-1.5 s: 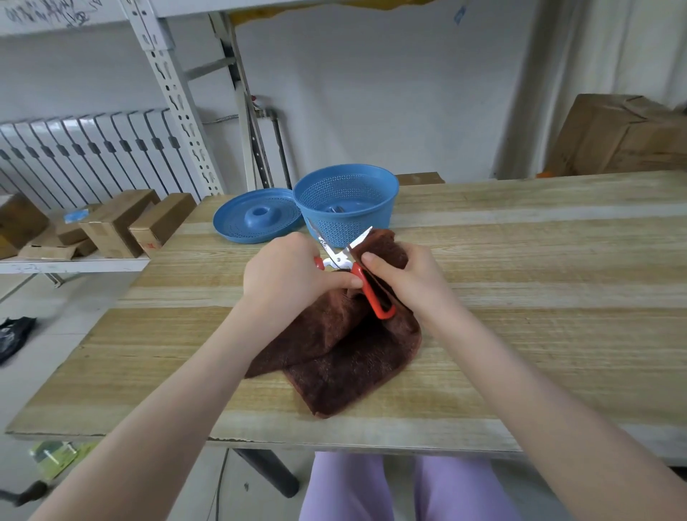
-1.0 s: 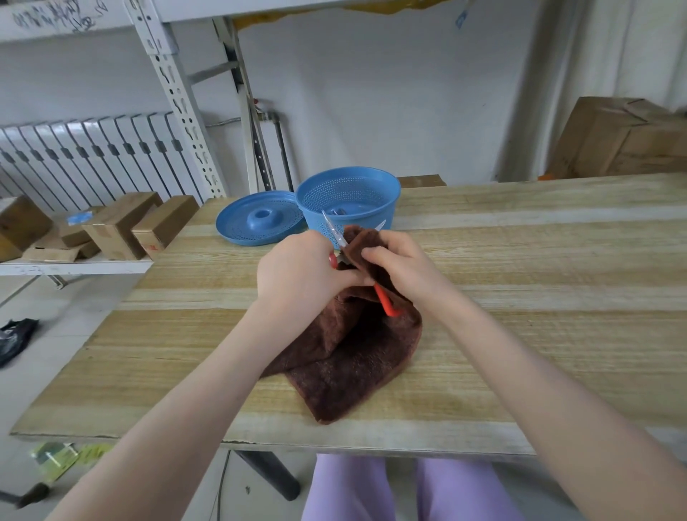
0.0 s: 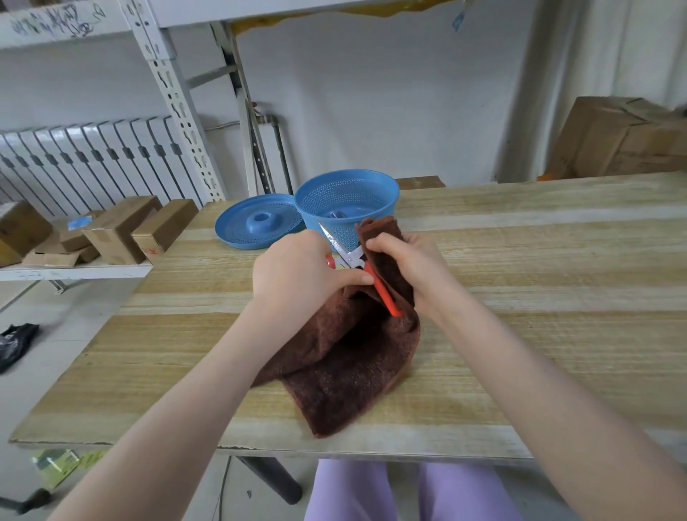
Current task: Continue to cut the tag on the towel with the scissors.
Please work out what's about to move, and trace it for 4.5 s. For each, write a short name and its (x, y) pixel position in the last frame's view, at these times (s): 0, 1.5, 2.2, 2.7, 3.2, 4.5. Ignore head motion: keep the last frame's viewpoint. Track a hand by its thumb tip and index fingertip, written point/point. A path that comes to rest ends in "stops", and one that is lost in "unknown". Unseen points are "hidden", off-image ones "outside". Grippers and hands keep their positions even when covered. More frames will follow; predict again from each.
red-handled scissors: (360, 265) (357, 267) (356, 269) (351, 273) (342, 278) (359, 285)
brown towel: (347, 344) (347, 346) (343, 350) (339, 348) (357, 327) (375, 346)
left hand: (375, 271)/(319, 268) (373, 269)/(322, 268) (370, 271)/(323, 270) (366, 279)/(309, 275) (359, 287)/(298, 281) (375, 295)/(315, 284)
right hand: (364, 246)/(362, 252) (357, 253)/(358, 257) (348, 252)/(352, 258) (362, 236)/(361, 243) (378, 207)/(362, 235) (363, 261)/(378, 277)

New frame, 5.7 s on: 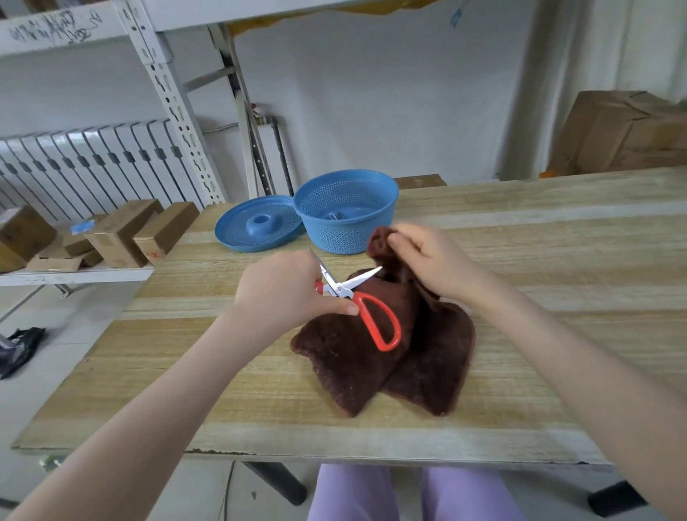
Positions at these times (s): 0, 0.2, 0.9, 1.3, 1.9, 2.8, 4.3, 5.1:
red-handled scissors: (350, 294) (355, 295) (337, 261) (349, 257) (354, 243) (357, 268) (368, 282) (365, 283)
brown towel: (386, 338) (385, 346) (387, 337) (387, 337) (387, 337) (389, 334) (346, 375) (346, 380)
left hand: (362, 308)/(302, 294) (368, 309)/(307, 295) (354, 269)/(295, 272) (329, 210)/(344, 240) (352, 242)/(355, 258) (365, 263)/(327, 287) (378, 280)/(325, 290) (377, 282)/(325, 291)
right hand: (390, 236)/(384, 250) (357, 274)/(370, 286) (346, 285)/(377, 290) (353, 287)/(371, 299) (352, 271)/(337, 272) (409, 264)/(427, 249) (394, 271)/(370, 269) (394, 285)/(371, 282)

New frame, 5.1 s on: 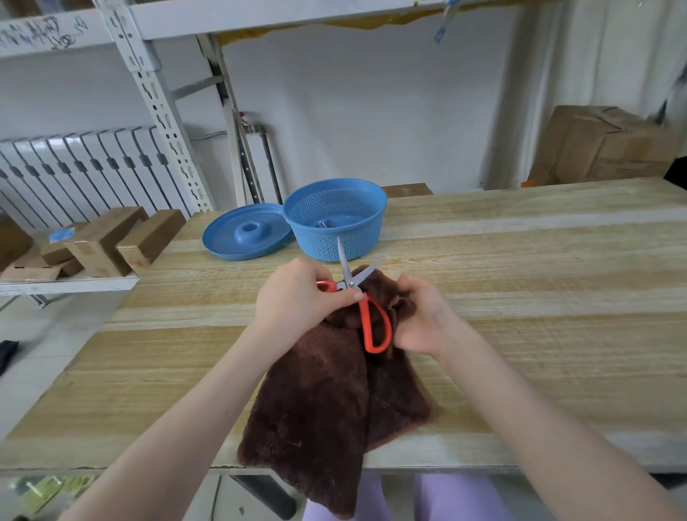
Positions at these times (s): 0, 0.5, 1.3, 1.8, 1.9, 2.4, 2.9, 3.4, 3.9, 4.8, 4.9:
red-handled scissors: (355, 291) (353, 299) (353, 297) (353, 297) (352, 295) (349, 288) (347, 286) stops
left hand: (367, 290)/(315, 299) (360, 296)/(318, 307) (358, 295)/(317, 310) (360, 294)/(316, 309) (361, 295)/(315, 310) (354, 282)/(322, 299) (356, 283)/(310, 300) (357, 281)/(308, 297) (347, 278)/(302, 294) (349, 279)/(306, 295) (351, 281)/(308, 296)
right hand: (384, 293)/(361, 289) (350, 292)/(338, 291) (356, 288)/(345, 293) (361, 289)/(353, 298) (360, 288)/(352, 294) (354, 274)/(339, 280) (347, 278)/(345, 287) (350, 271)/(348, 278) (338, 269)/(331, 276) (341, 275)/(334, 279) (345, 273)/(344, 289)

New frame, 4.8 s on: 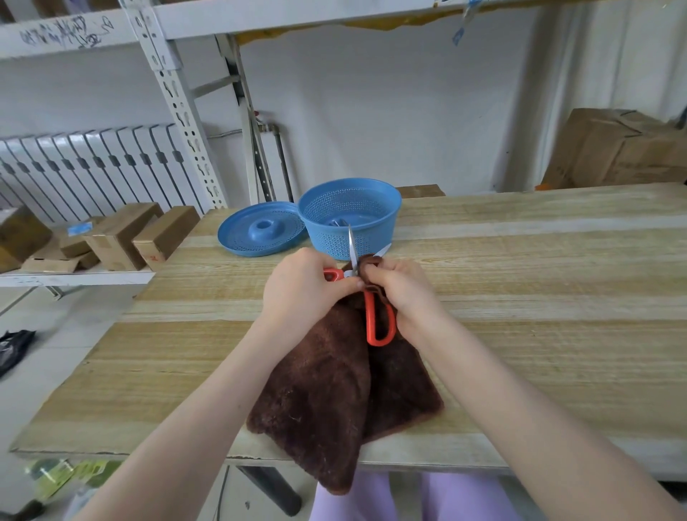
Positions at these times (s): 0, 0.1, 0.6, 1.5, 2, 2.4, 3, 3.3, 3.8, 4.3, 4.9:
red-handled scissors: (359, 280) (360, 282) (358, 273) (356, 272) (347, 272) (343, 272) (344, 273) (347, 271) (354, 271) (352, 268) (351, 277)
left hand: (365, 277)/(323, 291) (367, 279)/(325, 292) (363, 270)/(313, 283) (363, 268)/(325, 287) (356, 266)/(322, 288) (351, 267)/(313, 287) (351, 270)/(307, 286) (354, 266)/(307, 283) (358, 267)/(314, 285) (356, 264)/(310, 280) (354, 272)/(311, 291)
right hand: (357, 272)/(351, 276) (361, 271)/(360, 286) (369, 268)/(367, 277) (356, 258)/(351, 269) (349, 257)/(343, 263) (344, 257)/(341, 266) (345, 263)/(346, 272) (350, 256)/(349, 262) (354, 252)/(354, 260) (352, 248)/(350, 259) (348, 269)/(356, 286)

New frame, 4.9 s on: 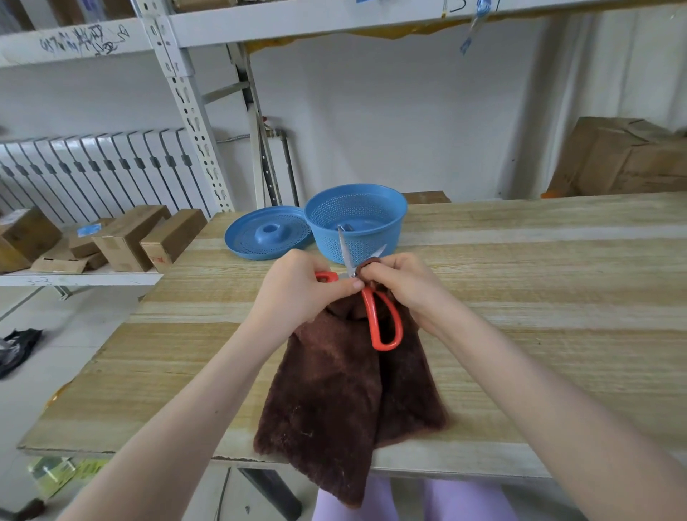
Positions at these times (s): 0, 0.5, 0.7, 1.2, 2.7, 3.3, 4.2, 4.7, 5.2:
red-handled scissors: (359, 283) (362, 278) (364, 275) (364, 281) (358, 281) (357, 272) (351, 271) stops
brown towel: (351, 382) (351, 379) (349, 378) (352, 384) (350, 382) (350, 379) (347, 375) (340, 364) (341, 367)
left hand: (362, 278)/(319, 295) (369, 274)/(325, 291) (369, 274)/(325, 289) (370, 277)/(326, 291) (366, 277)/(319, 295) (363, 268)/(317, 286) (359, 267)/(315, 286) (353, 261)/(316, 287) (355, 268)/(309, 285)
right hand: (355, 274)/(363, 292) (369, 265)/(356, 276) (365, 263)/(361, 272) (366, 271)/(377, 285) (364, 256)/(358, 269) (359, 251)/(355, 264) (354, 257)/(349, 267) (346, 255)/(332, 259) (347, 254)/(337, 256)

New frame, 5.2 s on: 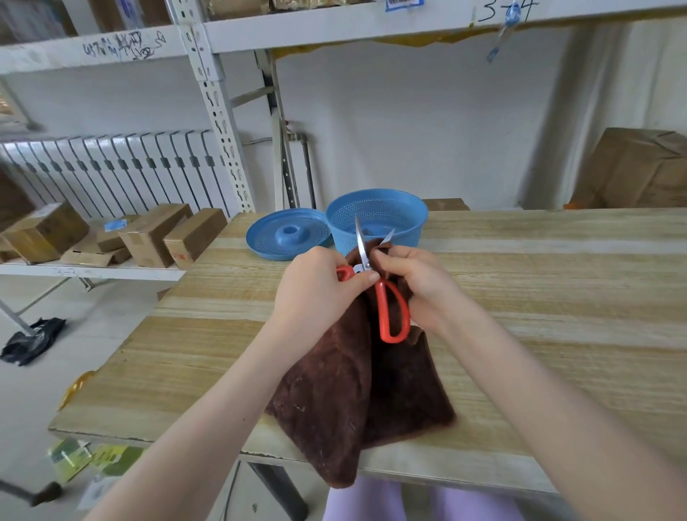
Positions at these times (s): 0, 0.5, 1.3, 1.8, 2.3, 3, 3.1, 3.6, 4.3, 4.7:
red-handled scissors: (370, 276) (374, 278) (381, 270) (378, 264) (377, 271) (381, 272) (382, 278) (377, 276) (369, 268) (361, 263)
brown towel: (359, 368) (360, 367) (368, 357) (368, 353) (364, 362) (368, 360) (367, 367) (366, 365) (355, 363) (348, 364)
left hand: (376, 271)/(331, 285) (379, 274)/(334, 289) (387, 264)/(347, 283) (387, 260)/(341, 278) (386, 269)/(340, 285) (388, 268)/(344, 283) (387, 271)/(346, 286) (383, 272)/(336, 286) (374, 264)/(330, 279) (369, 257)/(325, 275)
right hand: (368, 257)/(358, 258) (372, 255)/(363, 259) (383, 240)/(372, 243) (383, 238)/(368, 244) (377, 245)/(367, 256) (379, 254)/(373, 266) (381, 253)/(376, 269) (380, 250)/(374, 265) (368, 244)/(366, 257) (361, 242)/(361, 263)

